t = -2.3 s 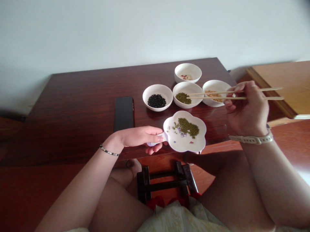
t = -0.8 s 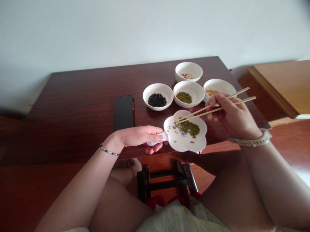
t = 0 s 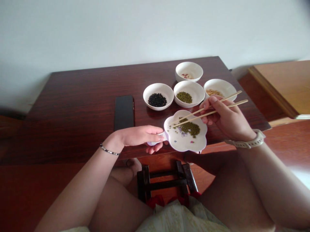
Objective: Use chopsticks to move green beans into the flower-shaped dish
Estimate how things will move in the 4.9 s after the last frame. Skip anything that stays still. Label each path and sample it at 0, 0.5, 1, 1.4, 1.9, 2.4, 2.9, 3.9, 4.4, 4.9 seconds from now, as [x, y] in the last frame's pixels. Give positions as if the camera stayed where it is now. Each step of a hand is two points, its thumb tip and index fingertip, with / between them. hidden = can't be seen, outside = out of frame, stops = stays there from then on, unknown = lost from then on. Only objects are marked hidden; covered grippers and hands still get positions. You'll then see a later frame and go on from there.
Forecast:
pair of wooden chopsticks: [209, 110] [208, 111] [208, 111] [208, 111] [225, 100] [220, 106] [225, 108] [198, 126] [194, 126] [195, 127]
left hand: [169, 141]/[160, 146] [169, 141]/[160, 146] [171, 142]/[160, 146] [172, 143]/[160, 146] [171, 142]/[159, 146] [172, 142]/[160, 147] [174, 139]/[167, 147] [187, 150]/[184, 154] stops
right hand: [207, 93]/[206, 110] [203, 96]/[204, 111] [204, 95]/[206, 109] [204, 96]/[206, 109] [226, 85]/[231, 96] [218, 89]/[221, 102] [225, 90]/[226, 105] [193, 109]/[193, 124] [187, 111]/[189, 126] [187, 113]/[190, 126]

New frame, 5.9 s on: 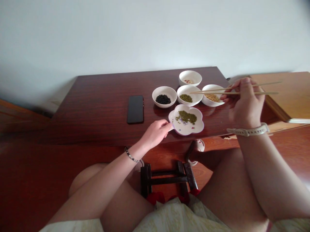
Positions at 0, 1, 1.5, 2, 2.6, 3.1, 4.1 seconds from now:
pair of wooden chopsticks: [232, 91] [209, 111] [194, 117] [208, 116] [204, 116] [221, 109] [217, 109]
flower-shaped dish with handle: [186, 120] [179, 127] [175, 128] stops
left hand: [174, 124]/[167, 134] [162, 130]/[158, 138] [161, 130]/[155, 139] [161, 129]/[152, 135] stops
right hand: [240, 76]/[235, 88] [200, 108]/[202, 114] [188, 117]/[186, 118] [205, 112]/[202, 120] [197, 114]/[198, 120] [222, 98]/[217, 110] [217, 98]/[215, 108]

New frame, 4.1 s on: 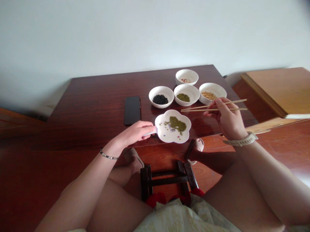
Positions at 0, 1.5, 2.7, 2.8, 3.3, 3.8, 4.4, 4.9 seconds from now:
pair of wooden chopsticks: [214, 108] [214, 106] [209, 106] [209, 105] [224, 93] [215, 102] [214, 104] [213, 104]
flower-shaped dish with handle: [173, 126] [183, 121] stops
left hand: [160, 130]/[149, 135] [168, 122]/[161, 127] stops
right hand: [214, 97]/[212, 106] [210, 95]/[211, 106] [205, 95]/[206, 105] [206, 95]/[207, 105] [227, 84]/[228, 92] [211, 92]/[213, 101] [209, 94]/[209, 105] [208, 93]/[209, 105]

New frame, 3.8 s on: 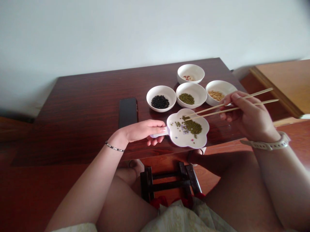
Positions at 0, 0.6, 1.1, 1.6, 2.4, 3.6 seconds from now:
pair of wooden chopsticks: [230, 106] [228, 109] [227, 109] [236, 103] [233, 108] [237, 106]
right hand: [226, 94]/[226, 105] [222, 97]/[221, 109] [222, 96]/[220, 109] [235, 89]/[233, 100] [228, 95]/[228, 107] [233, 92]/[233, 103]

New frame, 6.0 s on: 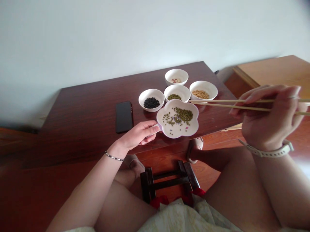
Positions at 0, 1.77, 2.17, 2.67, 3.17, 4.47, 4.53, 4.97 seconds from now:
pair of wooden chopsticks: [252, 105] hidden [219, 115] [214, 114] [208, 114] [198, 113] stops
flower-shaped dish with handle: [178, 119] [180, 122] [180, 124] [178, 124] stops

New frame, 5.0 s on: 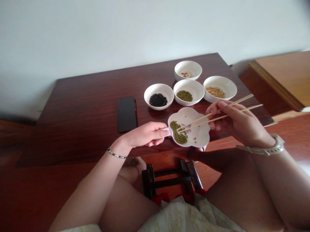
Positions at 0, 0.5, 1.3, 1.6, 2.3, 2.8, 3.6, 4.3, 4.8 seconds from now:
pair of wooden chopsticks: [218, 115] [218, 116] [228, 106] [237, 95] [228, 106] [225, 108] [233, 100] [234, 104] [230, 107]
right hand: [214, 101]/[212, 115] [217, 99]/[213, 114] [233, 88]/[231, 103] [243, 82]/[248, 91] [228, 90]/[227, 104] [221, 94]/[220, 107] [237, 85]/[235, 97] [231, 91]/[232, 101] [226, 93]/[226, 105]

